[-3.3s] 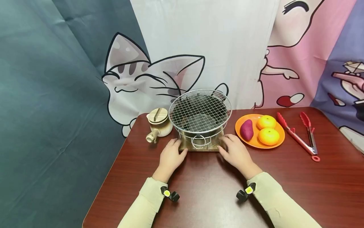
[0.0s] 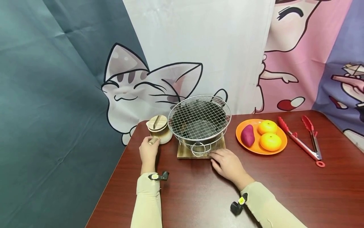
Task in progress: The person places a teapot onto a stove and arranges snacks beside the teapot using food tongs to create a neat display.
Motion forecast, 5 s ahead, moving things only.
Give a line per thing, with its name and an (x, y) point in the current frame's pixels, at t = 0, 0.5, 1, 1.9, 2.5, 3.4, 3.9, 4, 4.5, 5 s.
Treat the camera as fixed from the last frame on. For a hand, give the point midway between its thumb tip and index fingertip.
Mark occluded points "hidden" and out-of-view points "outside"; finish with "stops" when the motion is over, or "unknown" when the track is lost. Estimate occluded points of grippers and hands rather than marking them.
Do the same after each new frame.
ceramic teapot with wooden lid: (159, 129) (159, 129) (159, 129) (155, 121) (153, 113) (157, 97) (173, 92) (176, 91) (184, 91) (186, 94)
left hand: (154, 139) (154, 139) (153, 138) (148, 131) (145, 122) (148, 106) (164, 100) (166, 99) (175, 100) (176, 103)

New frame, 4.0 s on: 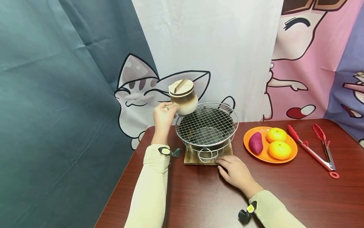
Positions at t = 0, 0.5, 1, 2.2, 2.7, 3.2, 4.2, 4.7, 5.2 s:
ceramic teapot with wooden lid: (184, 97) (192, 97) (193, 100) stops
left hand: (174, 105) (183, 105) (184, 108) (182, 107) (167, 109) (164, 125) (183, 152) (196, 158) (203, 161)

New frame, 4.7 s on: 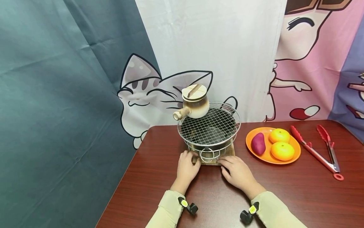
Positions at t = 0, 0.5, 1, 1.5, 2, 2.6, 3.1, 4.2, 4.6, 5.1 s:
left hand: (198, 158) (205, 161) stops
right hand: (220, 165) (220, 165) (221, 165) (221, 166) (224, 166) (257, 150) (292, 138) (329, 152) (326, 156) (326, 157)

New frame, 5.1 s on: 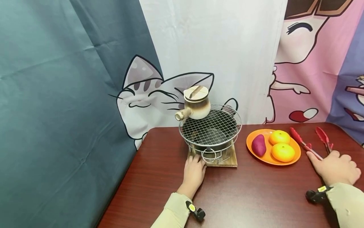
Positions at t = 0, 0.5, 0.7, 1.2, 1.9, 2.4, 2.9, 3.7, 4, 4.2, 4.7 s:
red and steel food tongs: (321, 150) (319, 149) (319, 149) (330, 143) (329, 144) (319, 159) (318, 164) (315, 165) (314, 165) (314, 165) (313, 160)
right hand: (326, 158) (326, 158) (328, 157) (336, 151) (339, 150) (330, 160) (326, 164) (326, 165) (325, 166) (325, 166) (325, 159)

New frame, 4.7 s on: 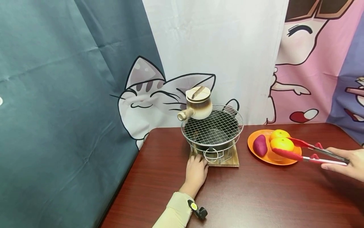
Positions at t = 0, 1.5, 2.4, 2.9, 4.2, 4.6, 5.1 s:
red and steel food tongs: (317, 155) (292, 117) (266, 114) (252, 114) (251, 113) (278, 111) (306, 124)
orange mandarin: (282, 146) (259, 112) (237, 110) (227, 111) (223, 110) stops
right hand: (326, 159) (304, 119) (274, 116) (258, 116) (257, 114) (286, 114) (317, 128)

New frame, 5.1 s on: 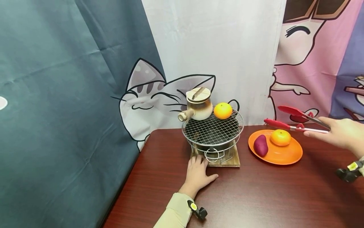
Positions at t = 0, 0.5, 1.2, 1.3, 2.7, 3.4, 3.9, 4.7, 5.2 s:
red and steel food tongs: (306, 124) (313, 140) (308, 145) (308, 145) (300, 118) (285, 116) (271, 122) (256, 126) (253, 127)
orange mandarin: (280, 137) (280, 137) (283, 136) (283, 136) (269, 110) (252, 108) (239, 116) (228, 122) (226, 123)
right hand: (317, 127) (323, 143) (320, 148) (320, 148) (311, 121) (295, 118) (279, 125) (264, 128) (261, 129)

